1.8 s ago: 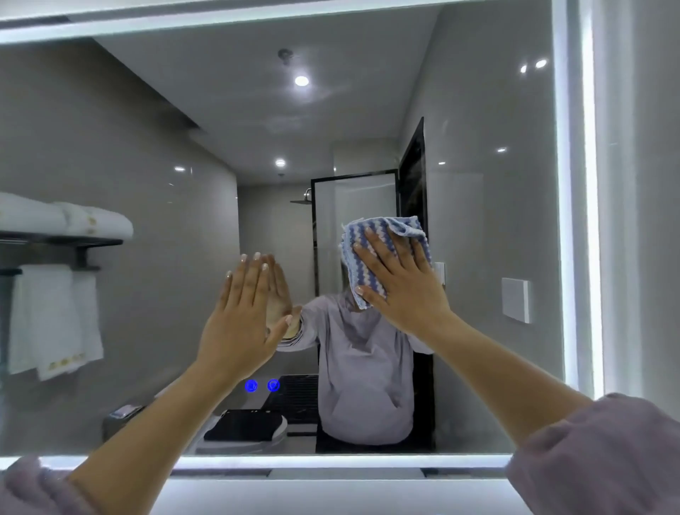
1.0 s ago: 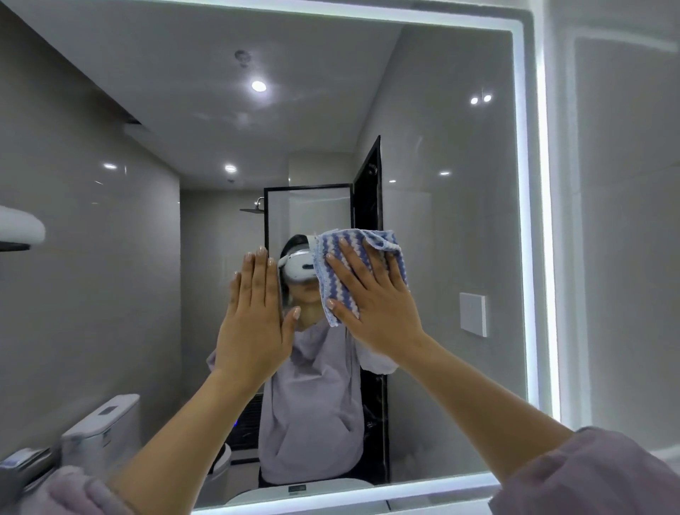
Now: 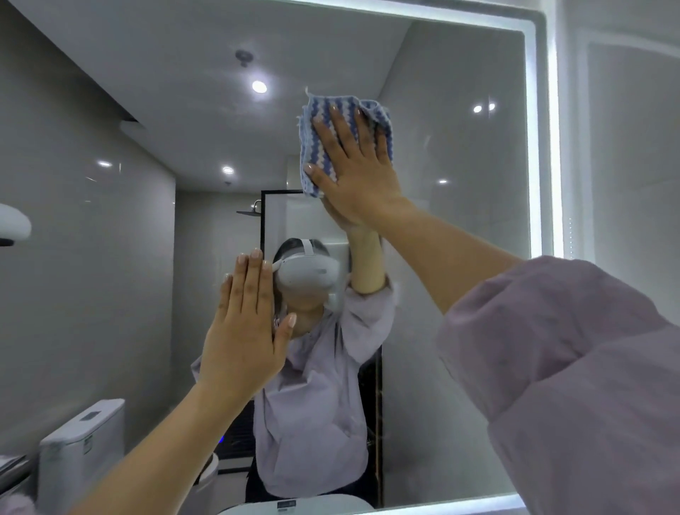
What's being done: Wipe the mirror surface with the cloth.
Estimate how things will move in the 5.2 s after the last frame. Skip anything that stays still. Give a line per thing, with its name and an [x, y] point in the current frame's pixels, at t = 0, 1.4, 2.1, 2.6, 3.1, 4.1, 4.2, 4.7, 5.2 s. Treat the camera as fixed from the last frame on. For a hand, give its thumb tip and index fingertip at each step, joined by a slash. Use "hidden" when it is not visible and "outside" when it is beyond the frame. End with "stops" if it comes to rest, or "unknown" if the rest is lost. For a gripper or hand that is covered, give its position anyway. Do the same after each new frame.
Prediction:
blue and white striped cloth: [346, 145] [409, 165] [374, 191] [527, 220] [476, 223] [415, 237] [444, 240] [520, 255] [462, 265]
right hand: [311, 164]/[324, 114] [380, 177]/[400, 127] [342, 213]/[352, 166] [497, 229]/[518, 193] [438, 237]/[465, 193] [391, 258]/[394, 216] [418, 259]/[424, 217] [495, 265]/[512, 233] [428, 277]/[450, 241]

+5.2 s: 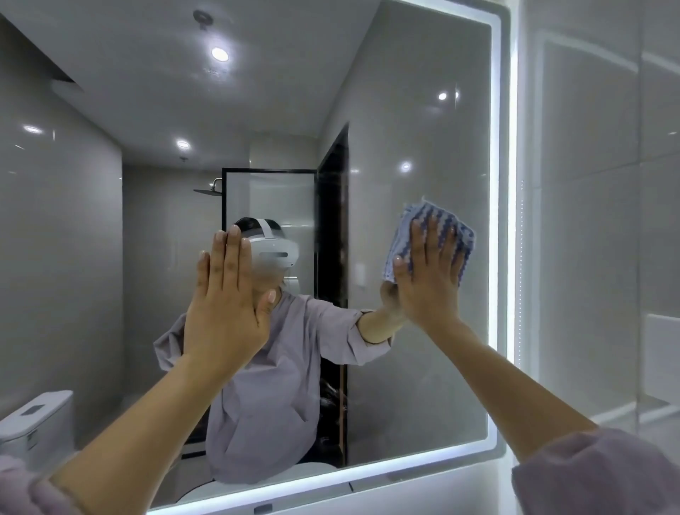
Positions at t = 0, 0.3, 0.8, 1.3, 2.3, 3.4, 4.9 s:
blue and white striped cloth: [430, 244] [369, 254] [342, 263] [344, 266] [474, 267] [332, 318] [441, 341]
right hand: [400, 255]/[420, 223] [333, 269]/[351, 226] [306, 281]/[317, 236] [315, 288]/[321, 242] [450, 280]/[466, 249] [298, 338]/[307, 293] [412, 350]/[432, 320]

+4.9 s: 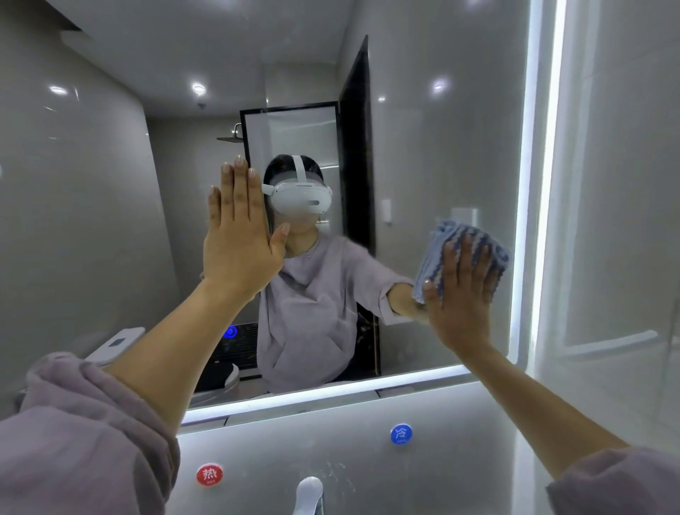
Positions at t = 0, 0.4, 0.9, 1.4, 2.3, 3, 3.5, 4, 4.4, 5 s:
blue and white striped cloth: [461, 264] [352, 292] [347, 301] [457, 280] [421, 315] [339, 335] [401, 335] [499, 323] [507, 322] [400, 365]
right hand: [430, 274]/[453, 245] [318, 315]/[333, 268] [327, 322]/[324, 285] [438, 298]/[441, 260] [395, 333]/[411, 295] [316, 361]/[317, 319] [385, 357]/[382, 319] [481, 341]/[485, 307] [480, 339]/[498, 304] [368, 391]/[388, 347]

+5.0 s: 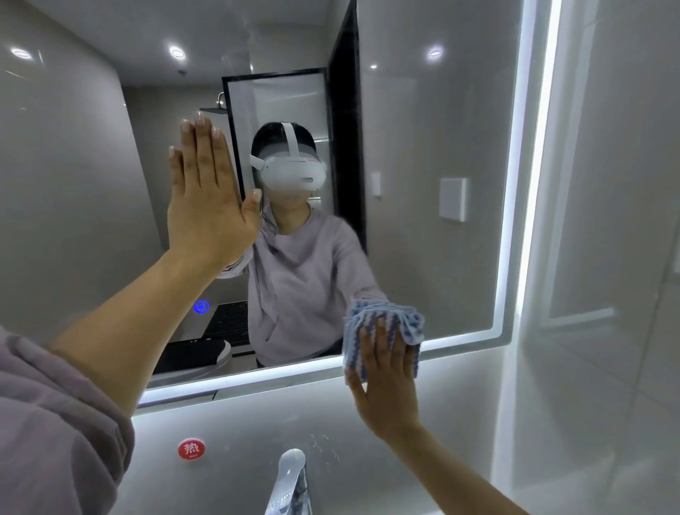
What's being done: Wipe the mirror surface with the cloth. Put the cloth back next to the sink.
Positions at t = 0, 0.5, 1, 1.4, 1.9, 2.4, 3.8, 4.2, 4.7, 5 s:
blue and white striped cloth: [382, 339] [372, 342] [482, 292] [499, 282] [508, 184] [462, 162] [352, 440] outside outside outside
left hand: [254, 183]/[210, 127] [255, 184]/[211, 126] [257, 182]/[211, 126] [257, 184]/[212, 124] [255, 185]/[211, 127] [256, 185]/[209, 129] [328, 452]/[328, 430] outside outside outside
right hand: [350, 365]/[370, 321] [351, 364]/[352, 325] [455, 303]/[477, 280] [471, 289]/[492, 271] [478, 195]/[509, 168] [408, 178]/[459, 137] [385, 408]/[337, 403] outside outside outside

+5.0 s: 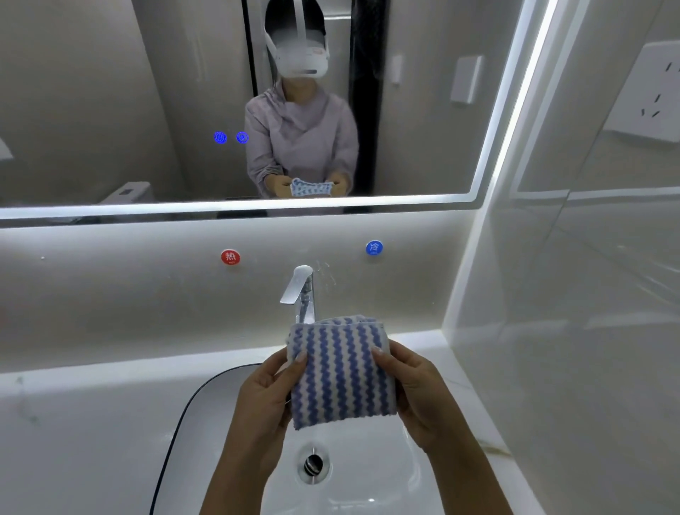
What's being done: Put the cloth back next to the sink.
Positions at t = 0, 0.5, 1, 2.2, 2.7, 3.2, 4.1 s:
blue and white striped cloth: [341, 372] [345, 402] [392, 393] [441, 340] [435, 374] stops
left hand: [304, 359]/[310, 344] [308, 385]/[318, 374] [357, 377]/[358, 367] [416, 333]/[417, 333] [416, 368]/[411, 367] [415, 377]/[406, 372] [440, 398]/[414, 376]
right hand: [374, 353]/[359, 340] [373, 384]/[370, 371] [420, 374]/[413, 366] [457, 332]/[452, 325] [447, 366]/[440, 363] [456, 376]/[451, 362] [443, 389]/[447, 368]

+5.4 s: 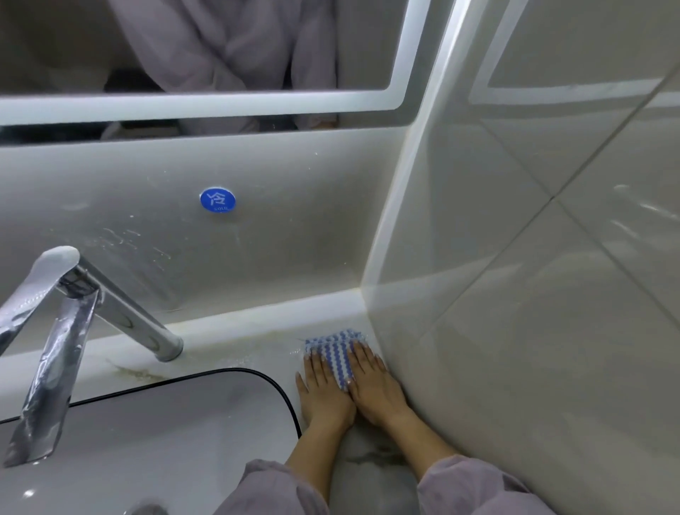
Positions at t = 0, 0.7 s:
right hand: [347, 374]/[352, 341] [351, 373]/[363, 332]

